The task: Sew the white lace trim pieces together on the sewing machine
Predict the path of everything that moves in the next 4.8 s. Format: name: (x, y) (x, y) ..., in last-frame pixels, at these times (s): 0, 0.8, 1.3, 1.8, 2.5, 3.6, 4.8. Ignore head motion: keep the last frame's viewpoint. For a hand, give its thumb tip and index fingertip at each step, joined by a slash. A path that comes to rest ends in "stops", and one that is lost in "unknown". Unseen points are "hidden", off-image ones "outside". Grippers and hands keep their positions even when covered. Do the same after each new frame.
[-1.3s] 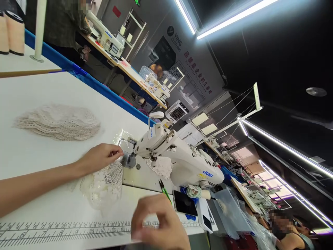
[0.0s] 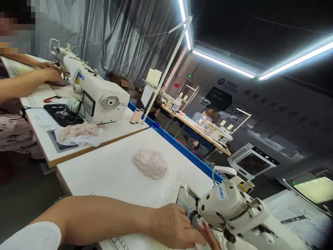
white lace piece: hidden (186, 230) (190, 243) outside outside outside outside
left hand: outside/(202, 246) (192, 206)/(186, 203) (192, 225)/(188, 214) (196, 238)/(192, 230) (196, 242)/(196, 236) (194, 231)/(189, 237) (193, 237)/(198, 242)

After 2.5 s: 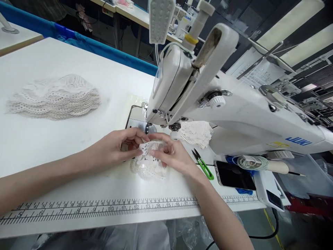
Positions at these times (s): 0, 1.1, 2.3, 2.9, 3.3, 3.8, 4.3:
white lace piece: (150, 160) (147, 162) (153, 159) (148, 163) (150, 152) (150, 145) (150, 144)
left hand: (144, 149)/(148, 143) (138, 144)/(136, 150) (138, 149)/(146, 148) (141, 149)/(138, 155) (140, 152)/(149, 150) (141, 147)/(150, 140) (145, 148)/(148, 139)
right hand: (146, 153)/(146, 139) (150, 149)/(145, 144) (149, 159)/(139, 166) (151, 146)/(147, 151) (153, 139)/(149, 137) (152, 140)/(151, 134) (153, 138)/(152, 131)

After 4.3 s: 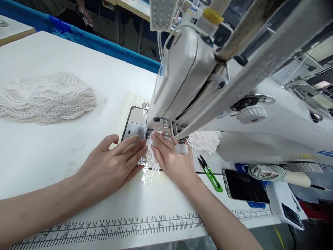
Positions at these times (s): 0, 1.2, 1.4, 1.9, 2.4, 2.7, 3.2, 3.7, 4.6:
white lace piece: (150, 151) (152, 145) (154, 144) (152, 144) (150, 142) (152, 141) (151, 140) (150, 141) (149, 142)
left hand: (144, 159)/(148, 146) (140, 151)/(148, 147) (146, 146)/(147, 144) (143, 150)/(145, 150) (144, 160)/(145, 151) (142, 156)/(145, 148) (142, 153)/(144, 146) (143, 150)/(141, 145) (143, 149)/(145, 142)
right hand: (154, 145)/(153, 136) (152, 150)/(150, 147) (156, 143)/(150, 143) (154, 151)/(147, 151) (153, 154)/(146, 154) (155, 150)/(147, 149) (150, 153)/(146, 148) (149, 153)/(147, 146) (157, 144)/(151, 137)

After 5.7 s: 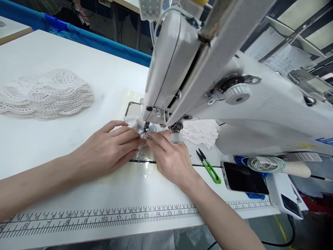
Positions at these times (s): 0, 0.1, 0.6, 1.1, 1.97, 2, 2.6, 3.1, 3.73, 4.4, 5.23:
white lace piece: (139, 133) (139, 133) (137, 130) (136, 130) (142, 136) (142, 137) (135, 132) (134, 128) (132, 124) (133, 122) (133, 116)
left hand: (138, 146)/(146, 143) (139, 148)/(144, 143) (140, 151)/(145, 141) (137, 149)/(144, 142) (144, 134)/(140, 134) (144, 132)/(140, 134) (134, 148)/(144, 145) (137, 149)/(144, 144) (139, 145)/(146, 138) (139, 148)/(144, 141) (141, 142)/(144, 134)
right hand: (160, 145)/(145, 140) (160, 145)/(146, 142) (161, 144)/(146, 142) (158, 144)/(145, 140) (148, 134)/(145, 134) (148, 135)/(145, 134) (144, 150)/(144, 146) (144, 150)/(143, 143) (145, 147)/(145, 140) (153, 143)/(145, 138) (158, 141)/(149, 133)

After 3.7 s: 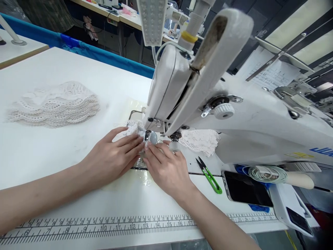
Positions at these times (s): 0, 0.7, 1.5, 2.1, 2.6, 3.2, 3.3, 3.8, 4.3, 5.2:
white lace piece: (134, 132) (136, 130) (136, 124) (139, 127) (96, 158) (67, 90) (73, 97) (75, 101) (69, 99) (69, 99)
white lace piece: hidden hidden hidden hidden (197, 142) (197, 142) (197, 142) (197, 142) (197, 142) (203, 136)
left hand: (140, 152)/(146, 146) (139, 155)/(145, 148) (141, 149)/(144, 141) (123, 132)/(129, 138) (89, 141)/(103, 135) (37, 61)/(41, 80) (50, 73)/(49, 85) (33, 73)/(48, 77) outside/(13, 74) (132, 171)/(124, 175)
right hand: (145, 155)/(145, 147) (153, 151)/(145, 145) (158, 148)/(149, 141) (152, 151)/(141, 142) (85, 150)/(101, 158) (76, 77)/(76, 86) (85, 84)/(84, 89) (94, 91)/(92, 89) (157, 156)/(147, 153) (189, 142)/(186, 141)

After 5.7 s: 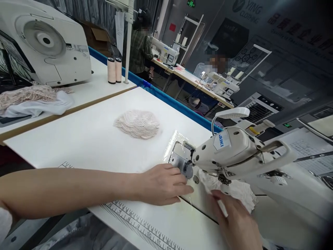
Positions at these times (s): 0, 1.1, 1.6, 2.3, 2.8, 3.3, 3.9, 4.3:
white lace piece: (221, 187) (181, 210) (200, 230) (173, 207) (176, 204) (172, 206) (176, 210) (172, 218)
right hand: (212, 197)/(211, 197) (185, 197)/(177, 188) (192, 221)/(195, 211) (183, 193)/(183, 187) (189, 191)/(185, 185) (189, 193)/(184, 189) (188, 200)/(186, 212) (192, 202)/(190, 211)

